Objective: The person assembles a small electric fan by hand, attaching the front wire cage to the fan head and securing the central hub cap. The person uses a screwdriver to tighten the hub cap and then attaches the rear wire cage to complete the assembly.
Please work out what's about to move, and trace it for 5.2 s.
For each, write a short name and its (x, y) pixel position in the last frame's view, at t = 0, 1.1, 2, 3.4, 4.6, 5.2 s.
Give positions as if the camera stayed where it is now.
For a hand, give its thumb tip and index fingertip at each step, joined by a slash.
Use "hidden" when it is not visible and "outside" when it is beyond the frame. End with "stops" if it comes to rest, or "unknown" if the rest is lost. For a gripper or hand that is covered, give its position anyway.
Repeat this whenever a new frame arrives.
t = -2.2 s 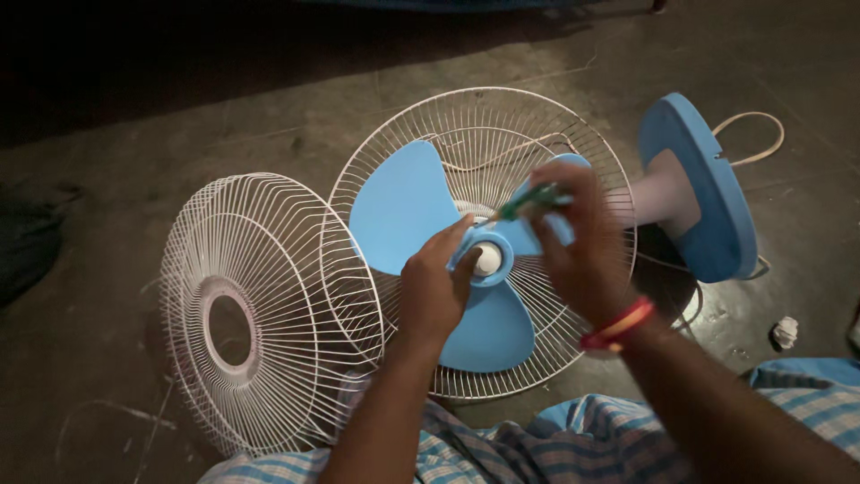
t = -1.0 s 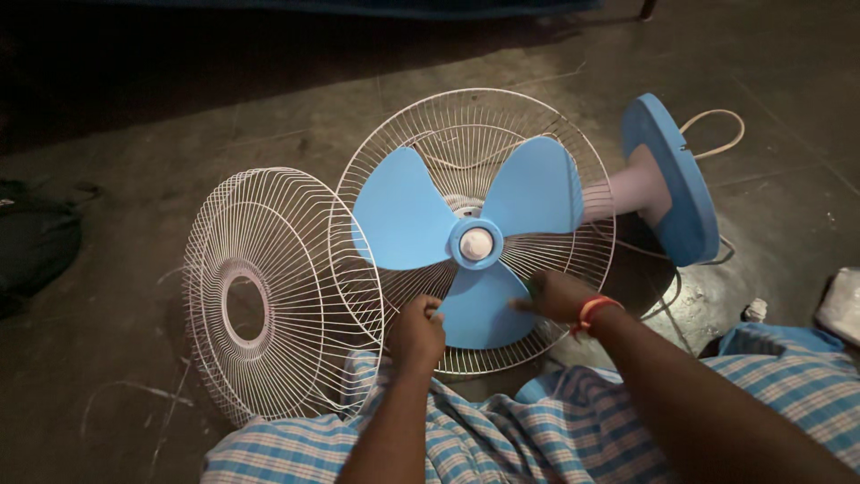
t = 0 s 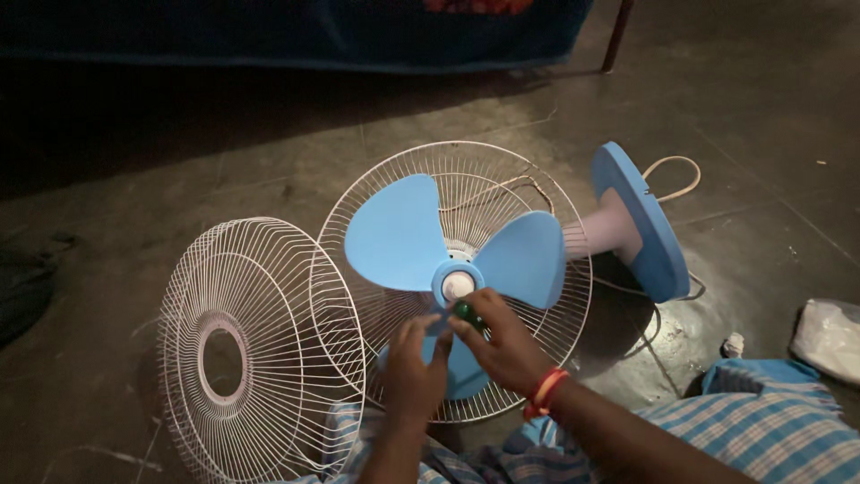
green-handled screwdriver: (465, 313) (391, 316) (424, 341) (428, 343) (430, 354) (439, 350)
small crumpled white rag: (732, 346) hidden (465, 311) hidden hidden hidden
left hand: (455, 330)/(435, 317) (403, 328)/(397, 326) (437, 349)/(428, 365) (440, 356)/(430, 366) (440, 354)/(427, 352) (435, 364)/(429, 353)
right hand: (457, 321)/(453, 307) (731, 367)/(719, 363) (471, 318)/(474, 312) (510, 363)/(513, 368) (400, 303)/(382, 292) (413, 280)/(417, 270)

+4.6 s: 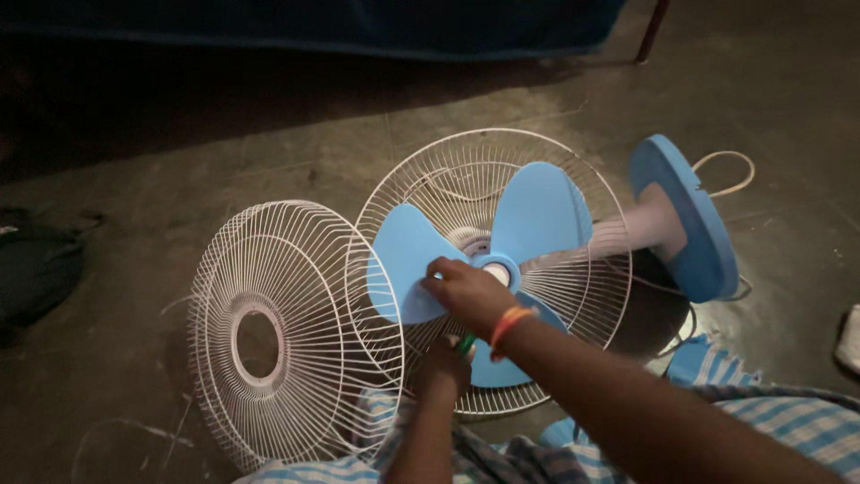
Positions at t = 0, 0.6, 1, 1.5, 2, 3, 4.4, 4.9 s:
green-handled screwdriver: (464, 347) (472, 342) (477, 337) hidden hidden (482, 336) stops
left hand: (474, 347)/(460, 344) (469, 356)/(461, 345) (461, 353)/(463, 343) (462, 344)/(451, 327) (467, 348)/(455, 326) (463, 358)/(467, 345) (463, 354)/(464, 346) (465, 354)/(466, 334)
right hand: (441, 293)/(422, 281) (451, 269)/(454, 259) (412, 252)/(402, 245) (415, 333)/(403, 328) (401, 308)/(391, 301) (465, 275)/(461, 263) (544, 198)/(540, 189) (515, 233)/(511, 223)

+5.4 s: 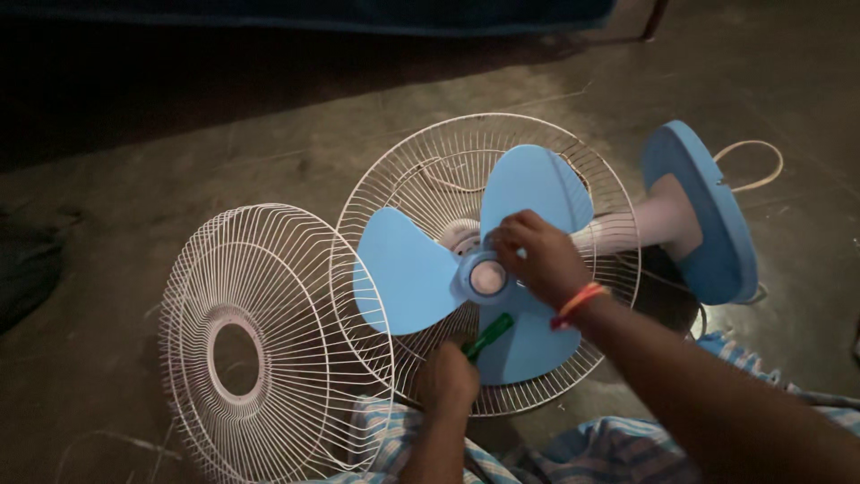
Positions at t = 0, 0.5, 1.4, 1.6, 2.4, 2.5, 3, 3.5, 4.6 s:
green-handled screwdriver: (484, 339) (483, 338) (482, 336) (482, 334) (515, 324) (542, 321) (489, 275) (410, 288) (666, 256)
white front wire cage: (274, 346) (274, 346) (274, 346) (274, 346) (274, 346) (274, 346) (274, 346) (288, 335) (496, 260)
left hand: (463, 364)/(468, 339) (462, 357)/(466, 335) (467, 352)/(468, 344) (474, 349)/(470, 345) (529, 338)/(509, 343) (547, 341)/(533, 328) (236, 284)/(253, 274) (290, 346)/(287, 364) (563, 334)/(520, 310)
right hand: (499, 247)/(496, 237) (496, 242)/(497, 234) (543, 229)/(535, 221) (558, 275)/(553, 266) (608, 334)/(597, 312) (559, 341)/(530, 312) (453, 287)/(465, 297) (372, 303)/(397, 298) (618, 262)/(646, 262)

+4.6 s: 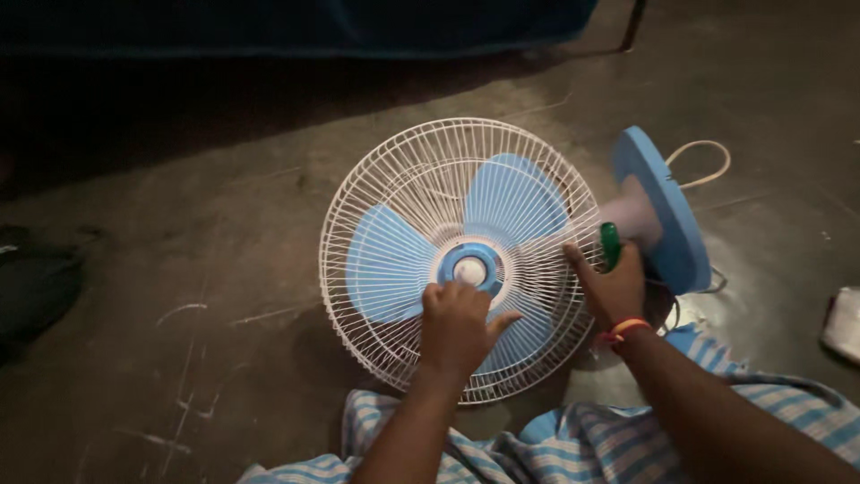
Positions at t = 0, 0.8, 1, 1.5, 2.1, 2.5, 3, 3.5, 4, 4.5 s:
green-handled screwdriver: (610, 247) (604, 247) (598, 246) (604, 252) (609, 244) (610, 241) (616, 238) (629, 240) (607, 229) (594, 246)
white front wire cage: (461, 255) (456, 252) (455, 250) (460, 257) (459, 250) (459, 256) (459, 260) (461, 257) (464, 259) (444, 262)
blue and white table fan: (507, 251) (507, 251) (507, 251) (507, 251) (507, 251) (507, 251) (507, 251) (507, 251) (499, 255) (483, 263)
left hand: (517, 317)/(481, 298) (329, 293)/(336, 294) (336, 294)/(320, 289) (347, 290)/(311, 289) (335, 295)/(340, 301) (328, 293)/(335, 287) (338, 282)/(312, 275) (306, 295)/(304, 300) (341, 287)/(342, 302) (314, 288)/(328, 303)
right hand: (567, 254)/(597, 255) (581, 236)/(589, 254) (571, 237)/(584, 261) (571, 241)/(595, 255) (597, 229)/(593, 239) (598, 234)/(591, 244) (607, 244)/(600, 253) (613, 224)/(607, 251) (590, 221)/(592, 237) (569, 238)/(586, 250)

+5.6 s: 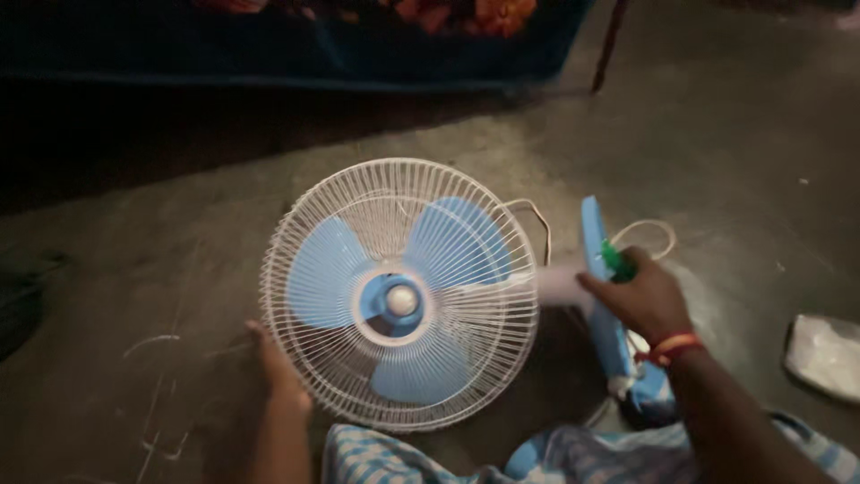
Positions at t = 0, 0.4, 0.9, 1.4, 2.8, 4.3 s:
green-handled screwdriver: (617, 263) (556, 277) (566, 303) (644, 256) (588, 253) (581, 266)
white front wire cage: (399, 293) (336, 301) (346, 297) (425, 288) (438, 276) (434, 279)
blue and white table fan: (443, 292) (382, 296) (392, 293) (466, 284) (477, 274) (473, 276)
left hand: (250, 326)/(287, 318) (207, 357)/(233, 365) (220, 360)/(250, 343) (274, 327)/(307, 333) (334, 318)/(298, 313) (330, 332)/(309, 345)
right hand: (585, 279)/(619, 263) (525, 291)/(549, 266) (539, 304)/(560, 269) (611, 269)/(632, 243) (545, 253)/(579, 261) (544, 258)/(572, 266)

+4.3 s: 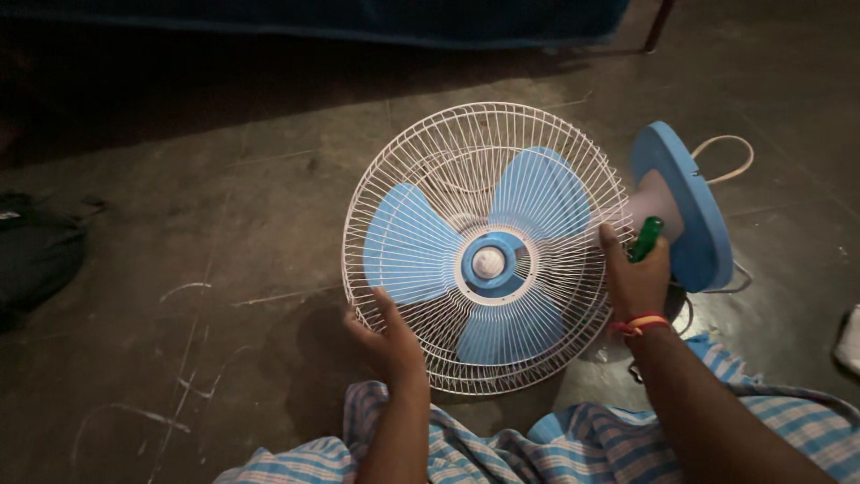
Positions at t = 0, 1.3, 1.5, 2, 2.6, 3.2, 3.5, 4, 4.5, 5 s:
green-handled screwdriver: (645, 241) (642, 243) (643, 240) (640, 243) (662, 239) (673, 237) (665, 237) (661, 246) hidden hidden
left hand: (381, 291)/(356, 304) (380, 282)/(357, 296) (378, 286)/(371, 294) (376, 287)/(371, 298) (364, 290)/(344, 310) (347, 306)/(344, 289) (342, 301)/(356, 287) (339, 294)/(337, 289) (333, 310)/(368, 298) (342, 303)/(374, 291)
right hand: (606, 230)/(632, 241) (598, 229)/(632, 241) (601, 236)/(629, 246) (595, 235)/(628, 247) (617, 228)/(644, 236) (636, 235)/(645, 245) (631, 238)/(635, 246) (636, 233)/(641, 265) (627, 262)/(633, 295) (631, 276)/(636, 298)

